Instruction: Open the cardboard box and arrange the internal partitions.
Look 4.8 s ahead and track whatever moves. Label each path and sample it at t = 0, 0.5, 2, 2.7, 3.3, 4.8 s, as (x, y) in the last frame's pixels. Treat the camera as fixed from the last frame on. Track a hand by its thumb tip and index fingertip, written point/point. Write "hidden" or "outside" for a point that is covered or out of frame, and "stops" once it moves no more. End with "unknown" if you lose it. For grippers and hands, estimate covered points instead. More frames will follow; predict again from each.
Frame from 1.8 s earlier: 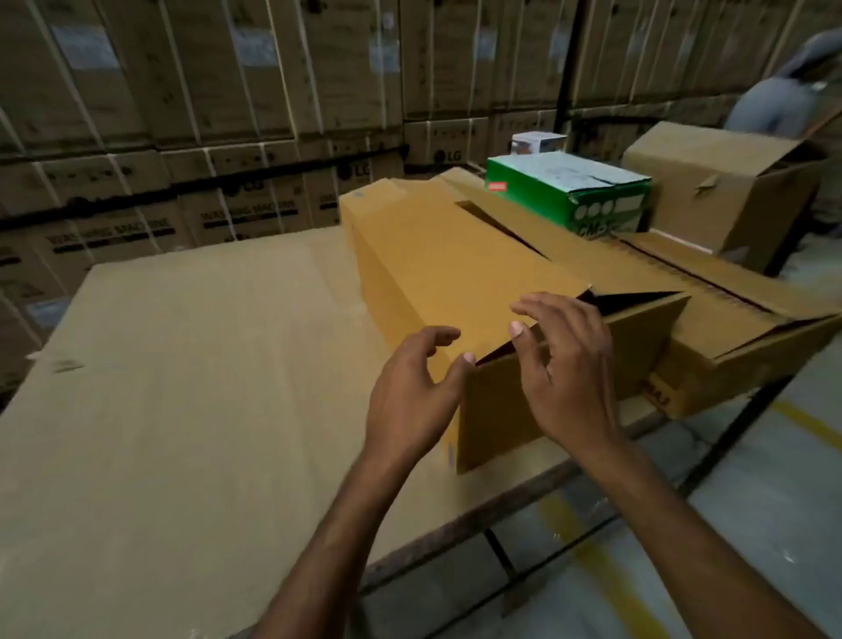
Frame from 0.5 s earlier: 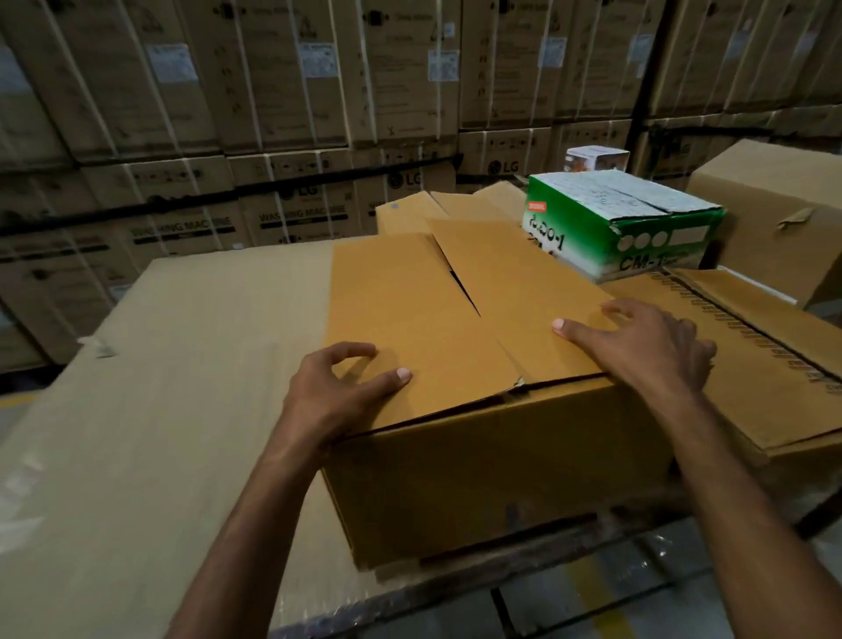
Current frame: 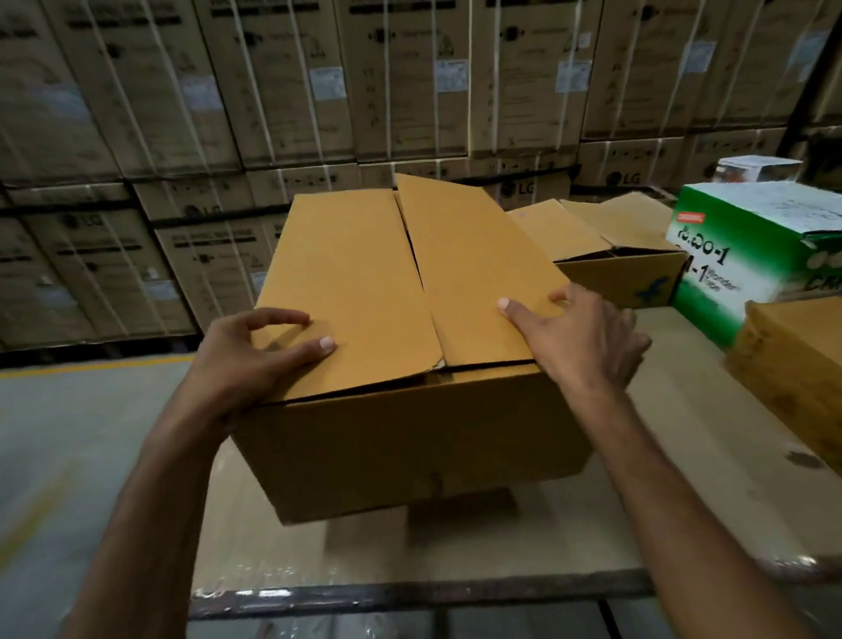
large plain yellow-brown cardboard box: (414, 349) (270, 348) (243, 361) (249, 364) (270, 361) (319, 370)
left hand: (334, 340)/(317, 318) (179, 348)/(180, 336) (61, 314)/(68, 291) (152, 356)/(150, 338) (381, 284)/(394, 263) (323, 307)/(319, 322)
right hand: (507, 294)/(557, 290) (343, 310)/(399, 303) (139, 320)/(120, 313) (192, 361)/(179, 340) (364, 253)/(362, 228) (373, 301)/(380, 316)

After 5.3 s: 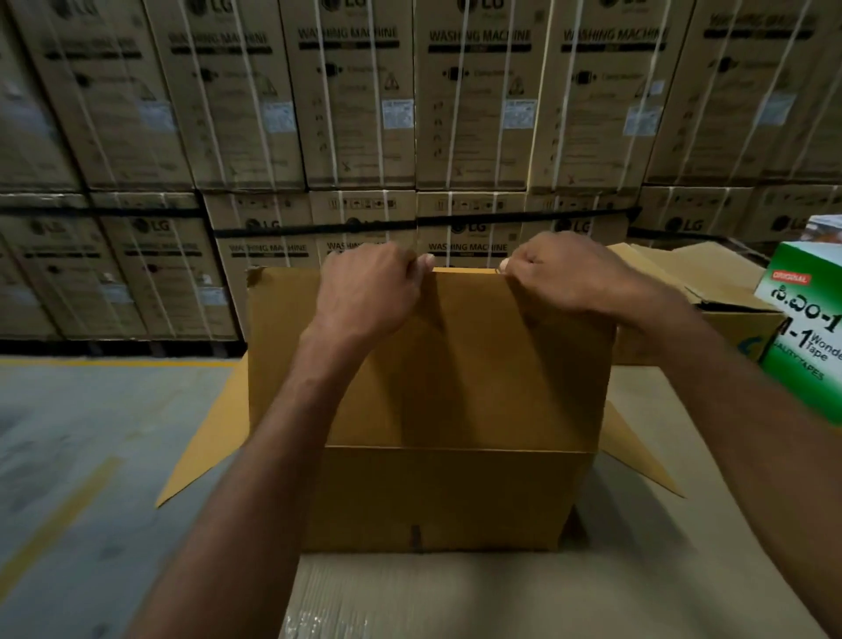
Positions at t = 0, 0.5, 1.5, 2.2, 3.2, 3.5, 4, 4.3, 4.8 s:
large plain yellow-brown cardboard box: (428, 422) (447, 470) (406, 382) (398, 347) (424, 450) stops
left hand: (433, 253)/(414, 279) (437, 521)/(432, 496) (389, 318)/(384, 293) (372, 278)/(368, 249) (409, 307)/(408, 280) (478, 331)/(465, 304) (671, 408)/(641, 366) (830, 463)/(793, 418) outside
right hand: (500, 262)/(500, 288) (516, 523)/(471, 495) (430, 323)/(425, 307) (432, 283)/(433, 246) (461, 317)/(455, 297) (500, 349)/(494, 328) (666, 414)/(658, 392) (817, 458)/(802, 436) outside

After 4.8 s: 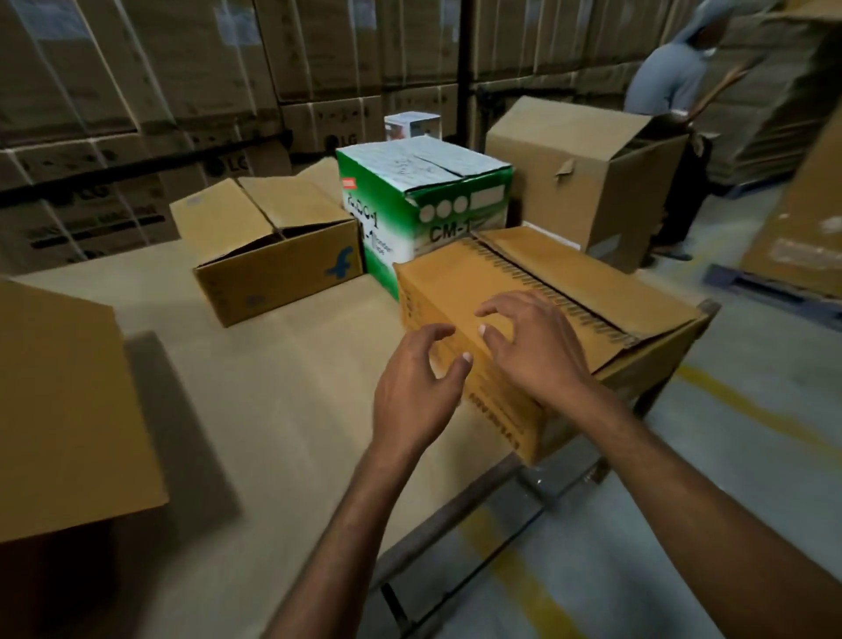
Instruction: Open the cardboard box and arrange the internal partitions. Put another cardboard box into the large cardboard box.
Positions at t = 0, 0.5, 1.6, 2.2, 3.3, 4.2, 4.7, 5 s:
cardboard box with Eveready printed tape: (553, 323) (525, 338) (296, 272) outside outside outside outside outside
left hand: (475, 343)/(458, 319) (535, 336)/(494, 315) (142, 347)/(54, 263) unknown
right hand: (490, 323)/(483, 309) (586, 296)/(613, 277) (359, 261)/(427, 214) outside outside outside outside outside

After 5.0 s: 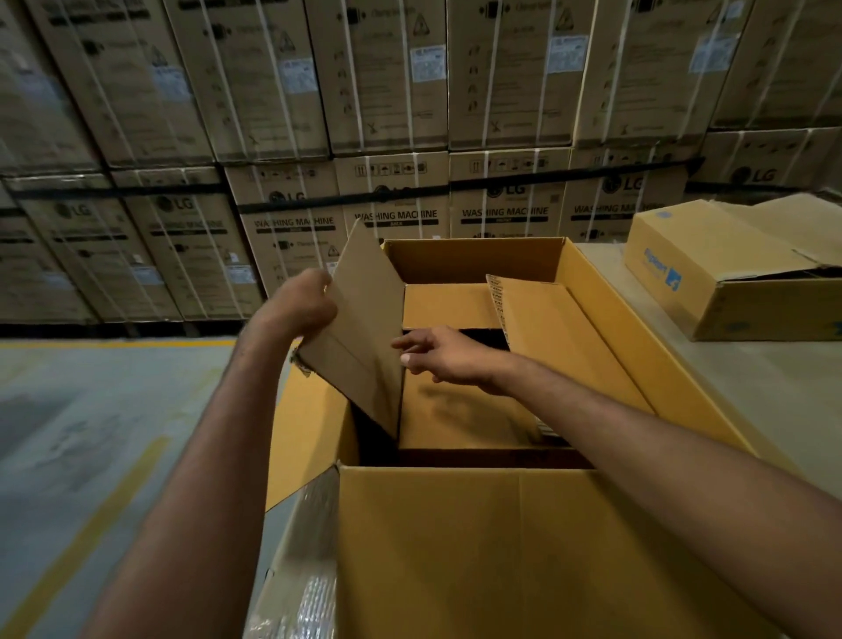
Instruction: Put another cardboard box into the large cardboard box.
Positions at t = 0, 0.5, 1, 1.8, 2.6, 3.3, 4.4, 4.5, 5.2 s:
cardboard box with Eveready printed tape: (480, 362) (484, 366) (476, 355) (495, 358) (499, 360) (537, 387) (490, 387) (485, 380) (483, 381)
left hand: (329, 312)/(337, 292) (392, 324)/(406, 300) (520, 362)/(529, 367) (660, 389)/(662, 345) (509, 335)/(503, 331) (624, 520)/(584, 495) (467, 307)/(461, 289) (458, 275)/(454, 245) (439, 277)/(440, 241)
right hand: (398, 359)/(389, 341) (414, 381)/(405, 371) (520, 376)/(517, 350) (684, 322)/(683, 294) (558, 334)/(555, 329) (641, 469)/(631, 478) (503, 307)/(499, 279) (501, 283)/(498, 241) (512, 277)/(502, 247)

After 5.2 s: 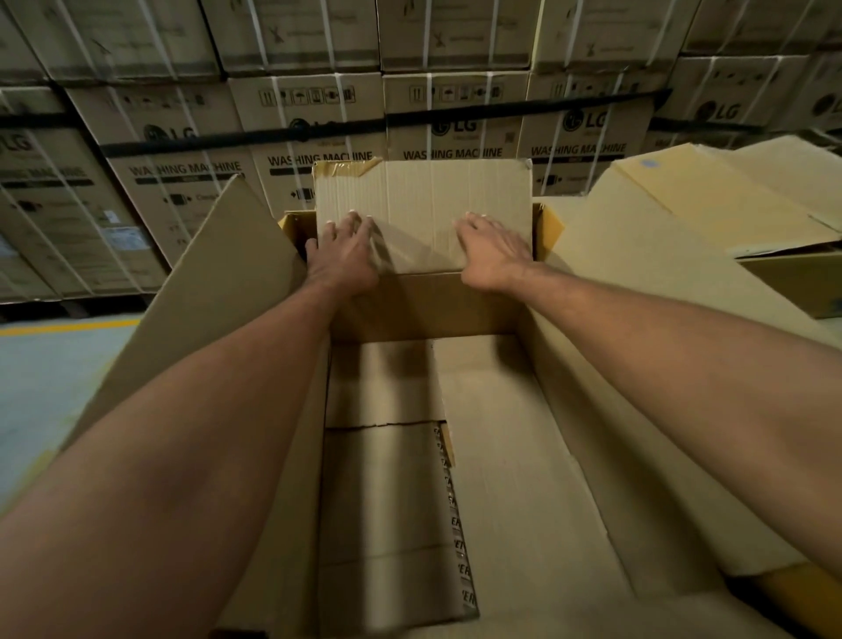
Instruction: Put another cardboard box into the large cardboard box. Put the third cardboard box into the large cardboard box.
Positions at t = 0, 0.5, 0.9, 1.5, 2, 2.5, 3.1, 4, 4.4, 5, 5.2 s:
cardboard box with Eveready printed tape: (441, 408) (433, 389) stops
Flipkart cardboard box with blue logo: (737, 224) (737, 224) (737, 224) (737, 224) (737, 224) (735, 242) (741, 278) outside outside outside (531, 68)
left hand: (371, 273)/(369, 215) (420, 288)/(417, 273) (752, 345)/(724, 310) outside outside (796, 233)/(758, 232) (786, 269)/(754, 278) outside unknown
right hand: (476, 270)/(461, 223) (557, 284)/(531, 267) (819, 382)/(766, 333) outside outside outside outside outside unknown

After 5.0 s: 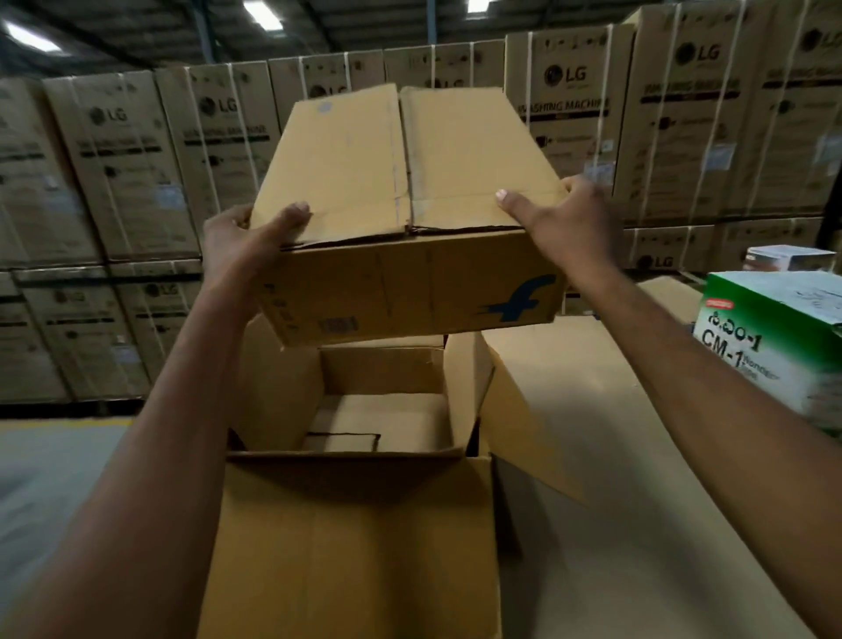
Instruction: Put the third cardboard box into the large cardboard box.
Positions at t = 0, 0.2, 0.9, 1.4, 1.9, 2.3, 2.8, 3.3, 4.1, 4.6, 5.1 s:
Flipkart cardboard box with blue logo: (408, 217) (357, 254) (363, 360) (370, 369) (370, 360) (366, 304) (457, 242) (676, 289) (672, 457) (684, 444) (684, 444)
left hand: (305, 202)/(278, 212) (255, 243)/(241, 255) (275, 353)/(248, 372) (282, 356)/(248, 371) (275, 338)/(251, 347) (258, 279)/(241, 270) (347, 204)/(335, 202) (607, 251)/(576, 243) (629, 454)/(603, 440) (520, 323)/(516, 317) (272, 354)/(227, 332)
right hand: (495, 190)/(541, 192) (420, 227)/(465, 235) (415, 347)/(441, 349) (420, 356)/(448, 356) (421, 335)/(438, 340) (422, 272)/(437, 271) (532, 191)/(555, 189) (820, 257)/(835, 262) (797, 475)/(821, 468) (540, 345)/(543, 352) (465, 364)/(477, 344)

